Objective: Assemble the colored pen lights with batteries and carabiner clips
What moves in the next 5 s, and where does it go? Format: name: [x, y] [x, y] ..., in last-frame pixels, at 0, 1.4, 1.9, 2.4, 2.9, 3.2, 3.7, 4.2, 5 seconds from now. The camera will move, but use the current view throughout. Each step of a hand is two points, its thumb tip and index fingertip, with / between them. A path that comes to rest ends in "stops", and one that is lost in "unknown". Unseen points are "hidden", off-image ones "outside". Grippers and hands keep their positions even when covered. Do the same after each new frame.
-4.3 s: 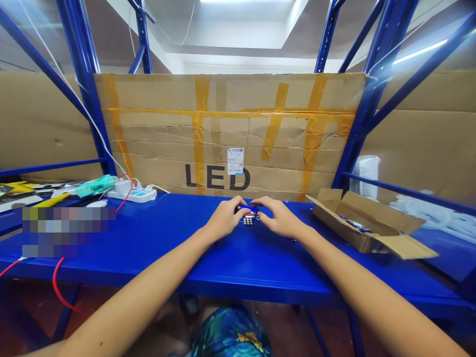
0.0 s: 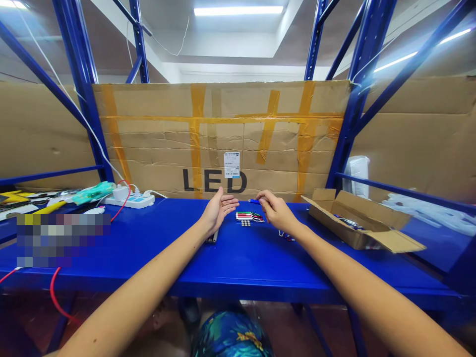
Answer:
blue pen light: [254, 201] [254, 203] [254, 204] [254, 205] [253, 205] [256, 199] [249, 202] [248, 210] [245, 212]
left hand: [221, 187]/[235, 194] [222, 187]/[236, 196] [222, 187]/[236, 195] [222, 186]/[237, 196] [249, 207]/[250, 203] [247, 201]/[247, 200] [241, 202]/[241, 203] [241, 207]/[242, 210] [230, 207]/[232, 209]
right hand: [260, 200]/[257, 202] [260, 201]/[256, 205] [260, 202]/[255, 205] [258, 202]/[255, 205] [255, 201]/[256, 199] [259, 200]/[260, 198] [256, 205]/[253, 204] [258, 210]/[256, 213] [257, 206]/[258, 211]

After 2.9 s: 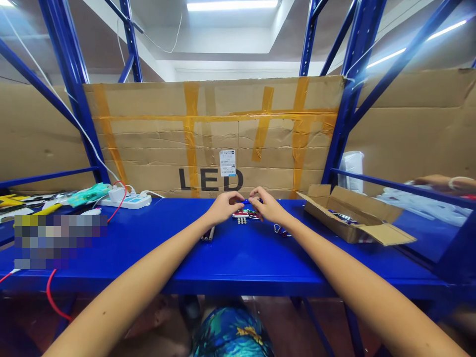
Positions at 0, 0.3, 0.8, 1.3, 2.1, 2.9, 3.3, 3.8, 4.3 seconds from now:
blue pen light: [246, 202] [250, 196] [244, 200] [244, 207] [240, 209] stops
silver pen light: [212, 233] [212, 233] [212, 233] [212, 233] [212, 233] [216, 233] [235, 229] [258, 223] [255, 220]
left hand: [245, 205]/[245, 201] [243, 199]/[243, 198] [237, 200]/[238, 201] [238, 205]/[238, 208] [227, 205]/[229, 207] [217, 221]/[217, 221] [220, 226]/[219, 221] [239, 220]/[240, 222] [241, 221]/[241, 222]
right hand: [250, 198]/[251, 197] [255, 197]/[256, 196] [253, 202]/[250, 202] [255, 208]/[253, 210] [253, 204]/[255, 209] [223, 234]/[219, 233] [225, 242]/[227, 244] [266, 227]/[257, 222] [263, 225]/[257, 223]

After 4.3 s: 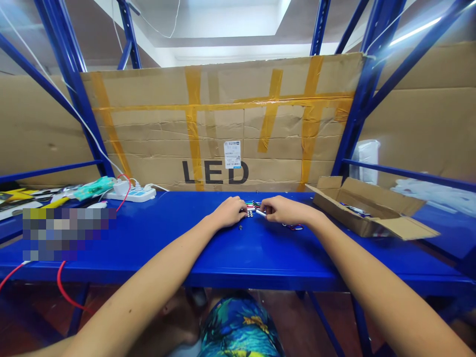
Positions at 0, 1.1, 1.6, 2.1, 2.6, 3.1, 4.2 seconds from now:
silver pen light: [261, 213] [250, 211] [248, 208] [250, 209] [253, 209] [249, 212] [249, 213]
stack of button batteries: [245, 214] [237, 218] [237, 218] [237, 218] [238, 217] [246, 204] hidden
left hand: [246, 214]/[247, 215] [230, 214]/[232, 215] [243, 202]/[247, 203] [241, 203]/[247, 202] [234, 218]/[239, 221] [244, 203]/[247, 203] [231, 218]/[233, 220]
right hand: [270, 218]/[264, 216] [252, 213]/[252, 213] [250, 212]/[249, 211] [253, 211]/[250, 209] [259, 212]/[251, 212] [253, 220]/[250, 215] [254, 221]/[251, 218]

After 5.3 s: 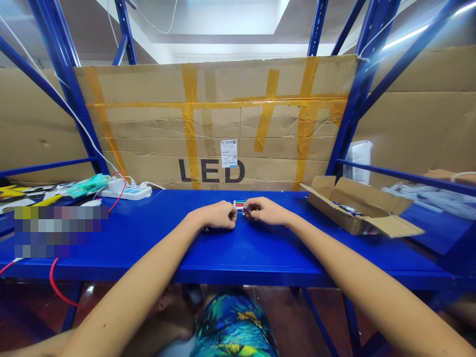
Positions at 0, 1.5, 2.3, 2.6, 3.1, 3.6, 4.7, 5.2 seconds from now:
silver pen light: [245, 210] [248, 204] [250, 206] [251, 205] [251, 207] [255, 211] [236, 195] [231, 195]
small pen light end cap: [234, 222] [243, 204] [246, 204] [244, 204] [248, 206] [252, 209] hidden hidden
left hand: [230, 225]/[231, 226] [246, 204]/[243, 205] [247, 207]/[247, 210] [245, 205]/[245, 208] [247, 207]/[249, 210] [251, 213]/[255, 214] [233, 188]/[230, 189] [233, 182]/[235, 188]
right hand: [253, 215]/[248, 215] [246, 204]/[249, 207] [248, 211]/[252, 210] [245, 210]/[250, 206] [247, 204]/[253, 214] [253, 211]/[260, 215] [273, 210]/[281, 213] [275, 221]/[277, 221]

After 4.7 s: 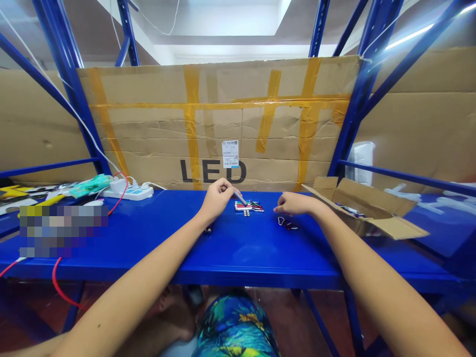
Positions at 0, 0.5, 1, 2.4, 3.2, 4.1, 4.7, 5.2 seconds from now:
silver pen light: [238, 195] [233, 196] [242, 204] [245, 205] [244, 197] [250, 199] stops
silver carabiner clip: [281, 220] [275, 219] [251, 205] [249, 204] [255, 198] hidden hidden hidden
left hand: [235, 188]/[232, 189] [235, 183]/[237, 189] [250, 205]/[247, 209] [246, 204]/[249, 207] [240, 194]/[239, 196] [219, 174]/[239, 183] stops
right hand: [275, 211]/[283, 214] [277, 222]/[279, 222] [254, 206]/[258, 206] [252, 206]/[252, 210] [260, 196]/[252, 198] [252, 201]/[252, 206] stops

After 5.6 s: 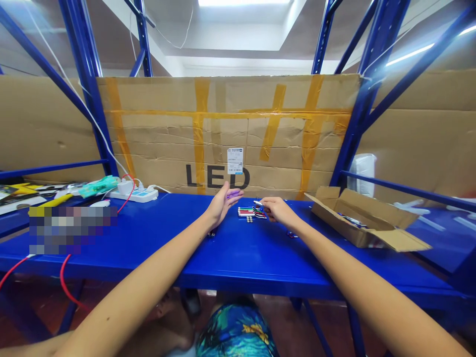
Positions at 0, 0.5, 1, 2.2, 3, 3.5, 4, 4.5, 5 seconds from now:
silver pen light: [258, 202] [260, 202] [259, 204] [263, 202] [262, 201] [250, 197] [249, 199] [248, 205] [249, 205]
left hand: [228, 181]/[243, 189] [227, 179]/[243, 187] [228, 180]/[243, 188] [227, 180]/[243, 189] [228, 179]/[244, 190] [253, 199]/[255, 199] [244, 199]/[245, 199] [243, 206]/[243, 207] [245, 207]/[245, 206]
right hand: [262, 204]/[259, 209] [264, 205]/[261, 208] [262, 204]/[260, 210] [267, 201]/[263, 207] [265, 200]/[260, 206] [253, 195]/[253, 196] [257, 200]/[254, 198] [258, 204]/[254, 204] [255, 205]/[254, 206]

